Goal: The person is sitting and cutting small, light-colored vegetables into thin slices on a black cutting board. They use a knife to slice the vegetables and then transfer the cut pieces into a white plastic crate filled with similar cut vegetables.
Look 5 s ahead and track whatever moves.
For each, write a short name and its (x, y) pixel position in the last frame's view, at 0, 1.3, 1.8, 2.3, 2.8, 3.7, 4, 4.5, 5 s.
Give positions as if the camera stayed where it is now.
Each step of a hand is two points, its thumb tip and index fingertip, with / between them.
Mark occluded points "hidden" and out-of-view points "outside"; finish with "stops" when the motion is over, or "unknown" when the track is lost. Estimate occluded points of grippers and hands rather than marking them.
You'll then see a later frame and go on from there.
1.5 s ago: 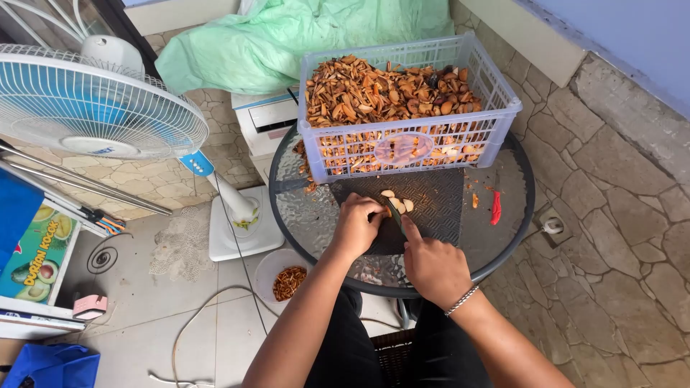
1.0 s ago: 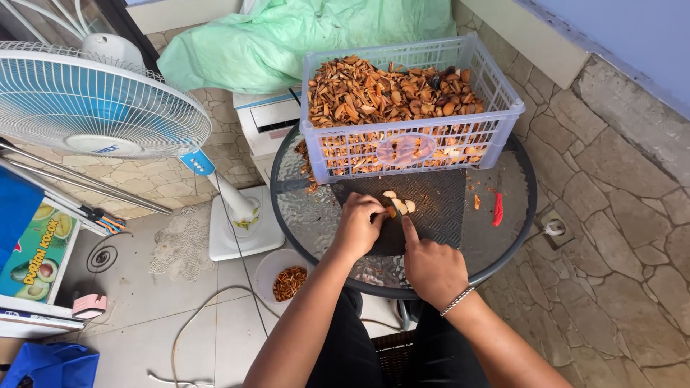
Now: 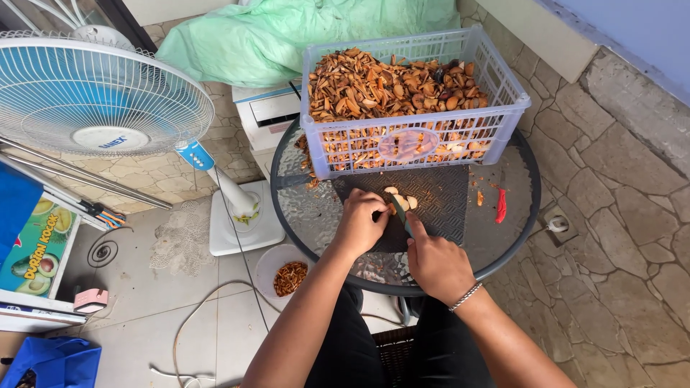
right hand: (414, 242)/(410, 216) (412, 235)/(405, 211) (426, 252)/(420, 228) (420, 248)/(412, 220) (411, 250)/(408, 222) stops

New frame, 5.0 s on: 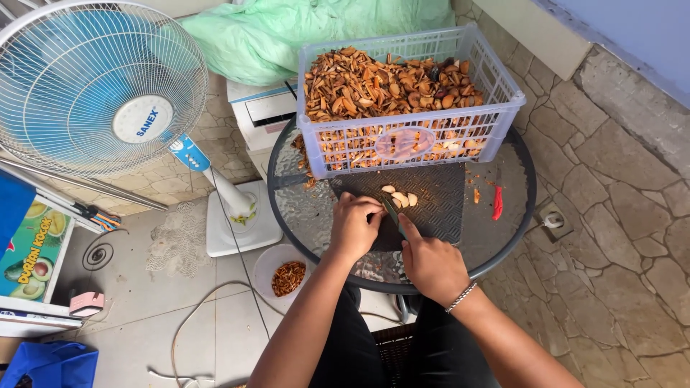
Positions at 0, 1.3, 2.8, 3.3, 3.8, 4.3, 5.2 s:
right hand: (409, 244)/(402, 217) (421, 245)/(417, 217) (409, 247)/(404, 220) (411, 252)/(399, 223) (406, 237)/(399, 214) (412, 242)/(409, 216) (417, 230)/(409, 215)

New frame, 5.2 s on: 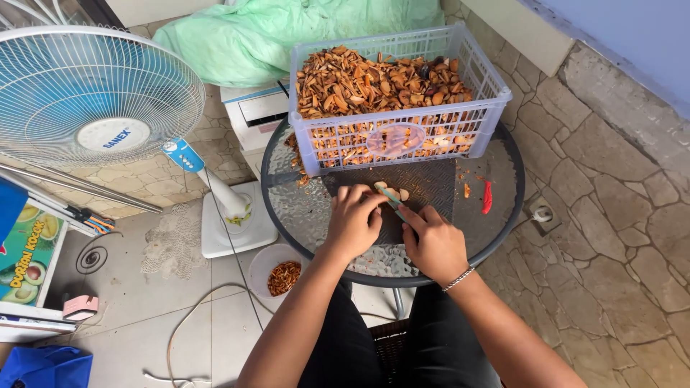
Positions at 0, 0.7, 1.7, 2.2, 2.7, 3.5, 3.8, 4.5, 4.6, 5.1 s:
knife with teal handle: (397, 204) (416, 195) (411, 201) (403, 205) (397, 212) (389, 207) stops
left hand: (377, 213)/(385, 203) (371, 206)/(372, 191) (382, 199)/(384, 196) (375, 208)/(379, 205) (372, 217)/(379, 209) stops
right hand: (408, 225)/(400, 209) (426, 211)/(421, 193) (421, 214)/(415, 198) (417, 220)/(406, 201) (411, 227)/(401, 212) (406, 224)/(399, 212) stops

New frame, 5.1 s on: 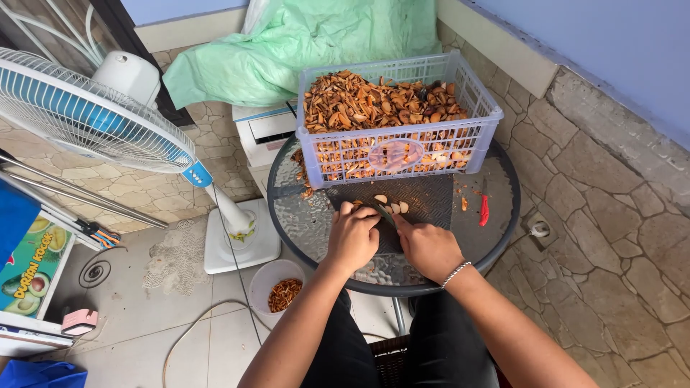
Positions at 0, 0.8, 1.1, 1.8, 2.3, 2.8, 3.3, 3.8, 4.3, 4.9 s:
knife with teal handle: (389, 219) (410, 205) (418, 204) (413, 207) (402, 224) (396, 223) (392, 220) (405, 216) (402, 228) (420, 208)
left hand: (370, 230)/(379, 220) (382, 219)/(385, 206) (383, 214)/(382, 212) (374, 216)/(377, 212) (372, 216)/(375, 214) (370, 226)/(378, 219) (370, 226)/(377, 220) (373, 219)/(377, 216) (374, 216)/(373, 214) (368, 212)/(367, 212)
right hand: (403, 233)/(396, 219) (422, 221)/(415, 201) (431, 221)/(423, 201) (425, 222)/(417, 205) (416, 234)/(406, 222) (411, 235)/(403, 220) (407, 234)/(398, 219) (417, 225)/(405, 210) (411, 235)/(402, 221) (426, 218)/(422, 208)

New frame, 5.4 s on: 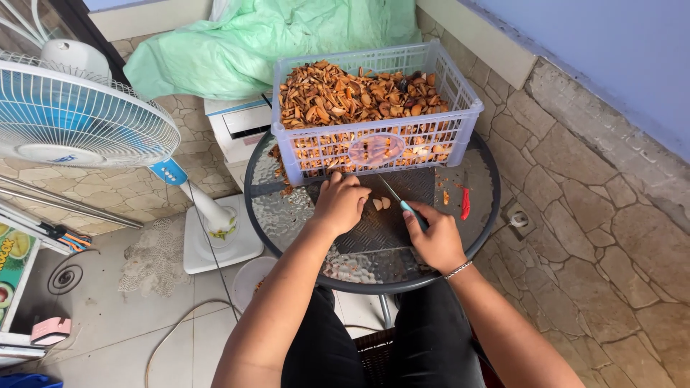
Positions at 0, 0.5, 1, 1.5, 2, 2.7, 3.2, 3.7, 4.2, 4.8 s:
knife with teal handle: (402, 203) (400, 205) (389, 214) (375, 218) (371, 215) (369, 212) (367, 215) stops
pale half-moon vegetable piece: (364, 192) (356, 196) (354, 207) stops
left hand: (362, 199)/(367, 198) (357, 197)/(358, 197) (348, 212)/(356, 202) (353, 211)/(353, 208) stops
right hand: (411, 214)/(405, 203) (410, 217)/(403, 208) (398, 228)/(396, 208) (382, 229)/(379, 215) (382, 227)/(377, 214) (379, 225)/(375, 212) (377, 226)/(373, 214) stops

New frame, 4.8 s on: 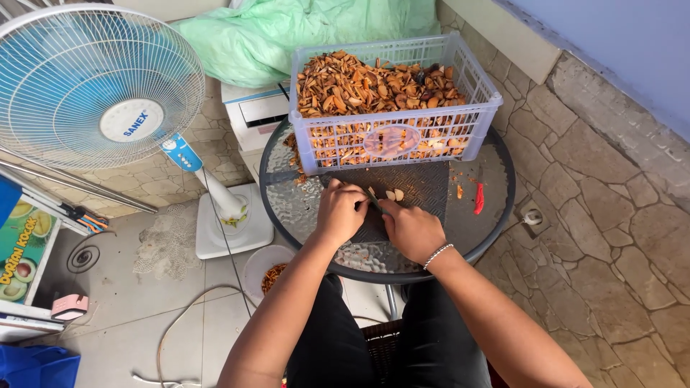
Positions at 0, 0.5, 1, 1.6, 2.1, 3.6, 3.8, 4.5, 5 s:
knife with teal handle: (377, 206) (400, 194) (417, 185) (414, 191) (407, 213) (400, 206) stops
left hand: (365, 202)/(366, 201) (372, 201)/(373, 188) (372, 192)/(371, 191) (380, 200)/(381, 196) (374, 209)/(382, 205) (376, 216)/(384, 205) stops
right hand: (388, 216)/(383, 204) (406, 208)/(402, 191) (424, 198)/(418, 179) (420, 201)/(412, 183) (415, 221)/(407, 208) (409, 218)/(403, 204) stops

